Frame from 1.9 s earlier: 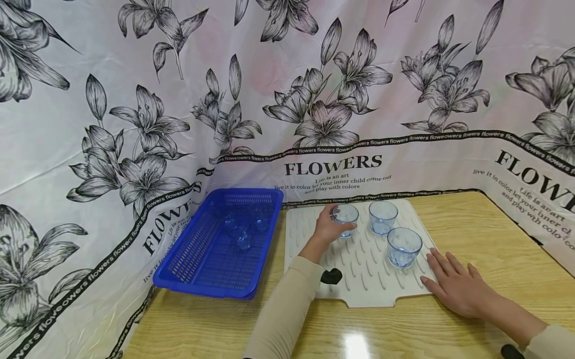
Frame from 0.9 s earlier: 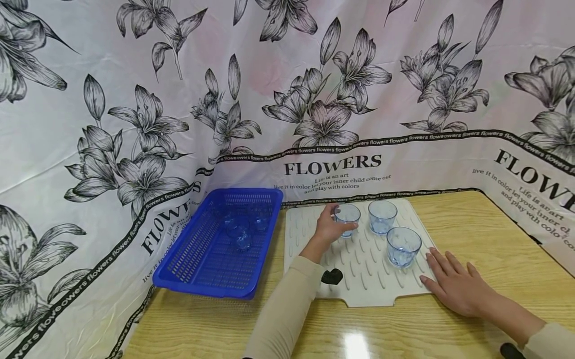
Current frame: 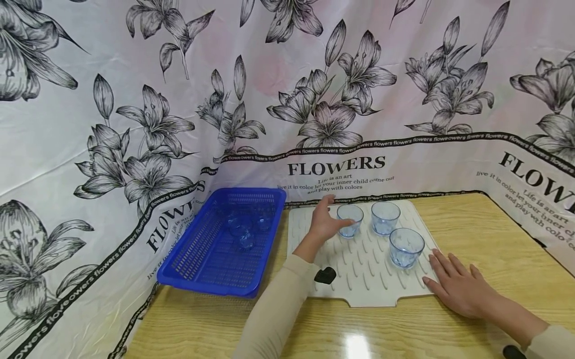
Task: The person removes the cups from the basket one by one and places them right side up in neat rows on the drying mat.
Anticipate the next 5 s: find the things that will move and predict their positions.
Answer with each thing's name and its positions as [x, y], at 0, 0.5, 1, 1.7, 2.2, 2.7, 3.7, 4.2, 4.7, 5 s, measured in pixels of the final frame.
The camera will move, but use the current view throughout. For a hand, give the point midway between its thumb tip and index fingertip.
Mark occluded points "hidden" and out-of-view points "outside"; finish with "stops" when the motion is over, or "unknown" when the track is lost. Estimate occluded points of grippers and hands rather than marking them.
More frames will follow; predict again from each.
left hand: [348, 206] [337, 200] [331, 210] [297, 222] [271, 227] [247, 220] [246, 220] [246, 225] stops

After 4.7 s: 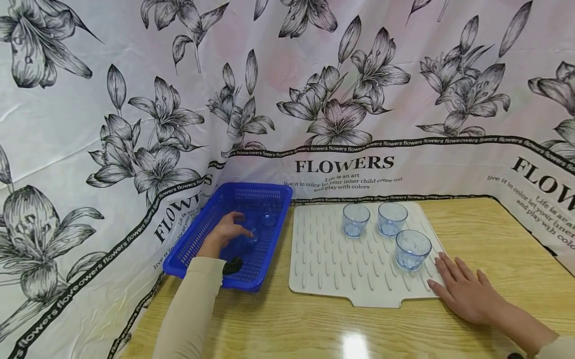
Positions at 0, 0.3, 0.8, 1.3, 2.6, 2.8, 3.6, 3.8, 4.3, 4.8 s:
clear blue glass cup: [248, 230] [248, 228] [248, 221] [249, 213] [272, 210] [277, 209] [299, 210] [303, 212] [316, 216] [327, 221]
left hand: [253, 224] [255, 222] [256, 212] [256, 202] [281, 202] [286, 202] [306, 205] [311, 206] [323, 209] [335, 214]

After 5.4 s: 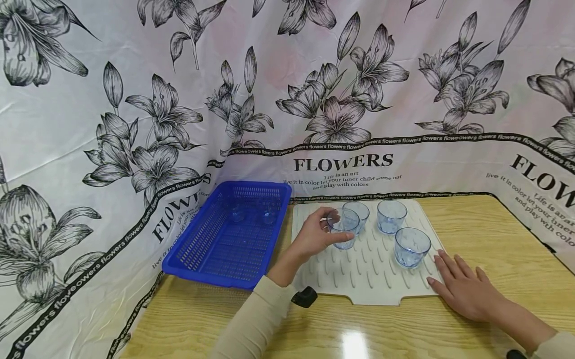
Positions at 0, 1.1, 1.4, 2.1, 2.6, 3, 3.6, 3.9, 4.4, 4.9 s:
clear blue glass cup: [342, 228] [355, 243] [358, 246] stops
left hand: [348, 222] [360, 236] [364, 240] [368, 243] [367, 243] [363, 240] [351, 239] [346, 236] [335, 234] [306, 228]

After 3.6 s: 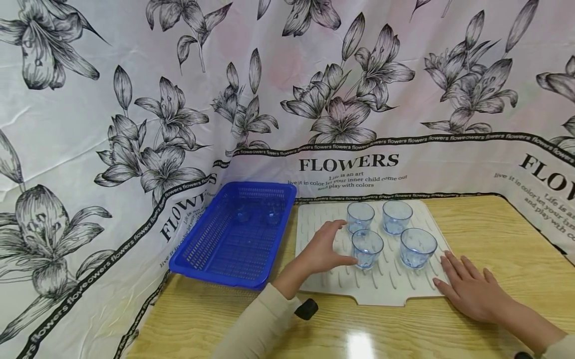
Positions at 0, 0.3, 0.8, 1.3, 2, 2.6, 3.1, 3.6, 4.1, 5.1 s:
left hand: [356, 239] [351, 236] [340, 234] [311, 228] [271, 210] [267, 202] [271, 203] [272, 207] [274, 208] [273, 199]

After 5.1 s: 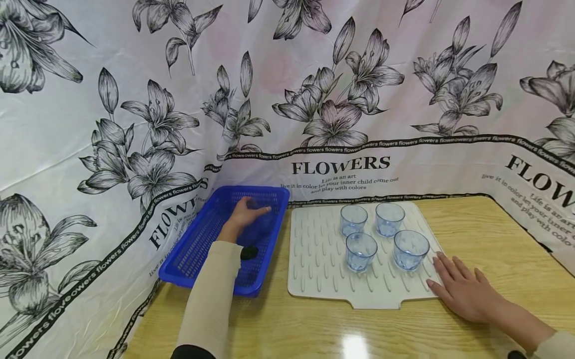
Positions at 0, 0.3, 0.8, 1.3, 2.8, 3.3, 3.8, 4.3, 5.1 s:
clear blue glass cup: [261, 209] [259, 203] [256, 196] [261, 194] [282, 196] [287, 201] [294, 206] [304, 208] [310, 212]
left hand: [266, 203] [265, 197] [262, 191] [265, 188] [286, 191] [290, 197] [298, 202] [307, 204] [313, 207]

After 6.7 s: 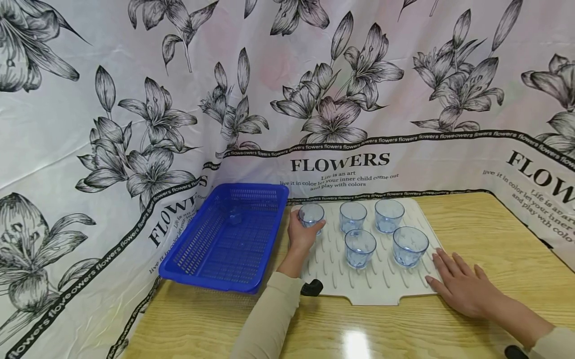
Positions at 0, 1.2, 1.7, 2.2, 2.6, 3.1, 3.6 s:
left hand: [317, 213] [314, 213] [314, 217] [321, 228] [321, 233] [301, 227] [268, 220]

